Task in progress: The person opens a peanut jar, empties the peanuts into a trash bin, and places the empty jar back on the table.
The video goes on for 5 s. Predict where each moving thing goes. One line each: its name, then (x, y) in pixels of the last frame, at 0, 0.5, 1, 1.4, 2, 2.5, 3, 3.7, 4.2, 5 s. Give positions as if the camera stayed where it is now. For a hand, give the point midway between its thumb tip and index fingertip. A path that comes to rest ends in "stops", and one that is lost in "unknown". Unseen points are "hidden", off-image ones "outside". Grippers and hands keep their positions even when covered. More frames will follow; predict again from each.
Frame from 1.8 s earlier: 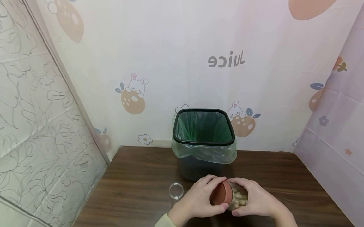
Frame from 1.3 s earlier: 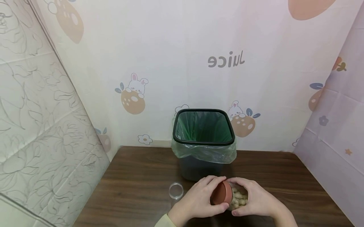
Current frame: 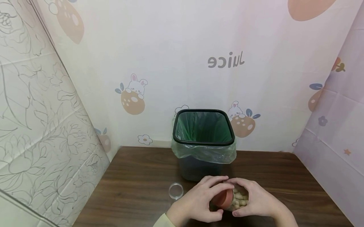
clear wide jar: (238, 197) (239, 198) (239, 198) (238, 198) (238, 197) (238, 196) (240, 198) (250, 198) (253, 196) (253, 191)
round reddish-brown lid: (223, 197) (223, 197) (223, 197) (222, 196) (221, 194) (219, 192) (217, 190) (220, 196) (224, 206) (225, 208)
peanuts in shells: (240, 199) (240, 200) (240, 200) (240, 200) (240, 200) (242, 199) (244, 202) (255, 202) (259, 200) (259, 195)
left hand: (234, 200) (233, 202) (234, 201) (233, 197) (232, 194) (230, 189) (226, 188) (228, 196) (233, 208) (234, 211)
right hand: (236, 198) (236, 198) (236, 198) (236, 198) (237, 197) (239, 197) (242, 199) (255, 199) (258, 197) (257, 193)

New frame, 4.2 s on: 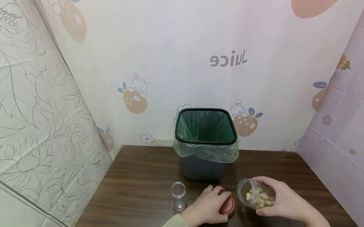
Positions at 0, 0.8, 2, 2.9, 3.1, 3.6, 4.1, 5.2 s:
clear wide jar: (256, 195) (256, 190) (262, 176) (264, 154) (265, 142) (253, 124) (239, 118) (225, 118)
peanuts in shells: (261, 199) (262, 194) (268, 181) (270, 158) (271, 148) (260, 128) (245, 123) (227, 120)
left hand: (235, 207) (236, 210) (197, 156) (187, 123) (188, 124) (189, 125) stops
right hand: (260, 196) (260, 192) (265, 179) (269, 154) (269, 143) (257, 124) (243, 119) (228, 119)

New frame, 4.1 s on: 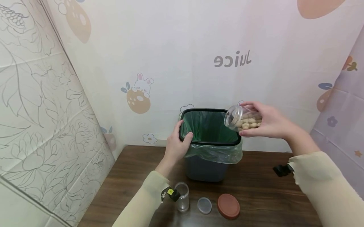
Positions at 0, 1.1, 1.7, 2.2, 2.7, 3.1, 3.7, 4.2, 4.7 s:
clear wide jar: (243, 119) (229, 118) (224, 121) (220, 122) (218, 123) (217, 124) (216, 125) stops
peanuts in shells: (249, 124) (231, 121) (226, 124) (223, 125) (222, 125) (220, 126) (217, 130) stops
right hand: (247, 120) (232, 119) (228, 121) (225, 123) (223, 124) (223, 126) stops

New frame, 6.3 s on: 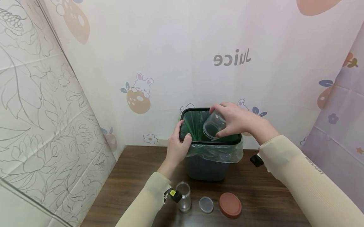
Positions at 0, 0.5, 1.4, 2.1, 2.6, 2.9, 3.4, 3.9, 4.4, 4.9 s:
clear wide jar: (214, 125) (214, 125) (214, 123) (213, 123) (213, 121) (214, 119) (221, 117) (232, 114) (241, 117) (248, 124)
right hand: (219, 124) (218, 124) (218, 124) (218, 123) (219, 121) (222, 119) (229, 116) (240, 113) (246, 114) (255, 122)

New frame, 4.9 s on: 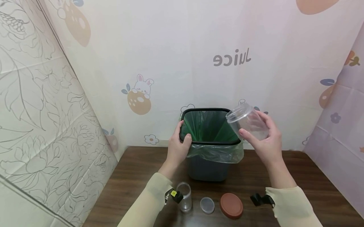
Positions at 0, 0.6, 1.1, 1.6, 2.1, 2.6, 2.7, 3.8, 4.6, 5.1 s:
clear wide jar: (248, 124) (260, 131) (267, 142) (265, 156) (262, 168) (262, 180) (262, 182) (259, 194) (258, 197) (258, 198)
right hand: (255, 121) (268, 129) (272, 140) (271, 154) (266, 165) (265, 177) (265, 180) (263, 192) (262, 194) (261, 196)

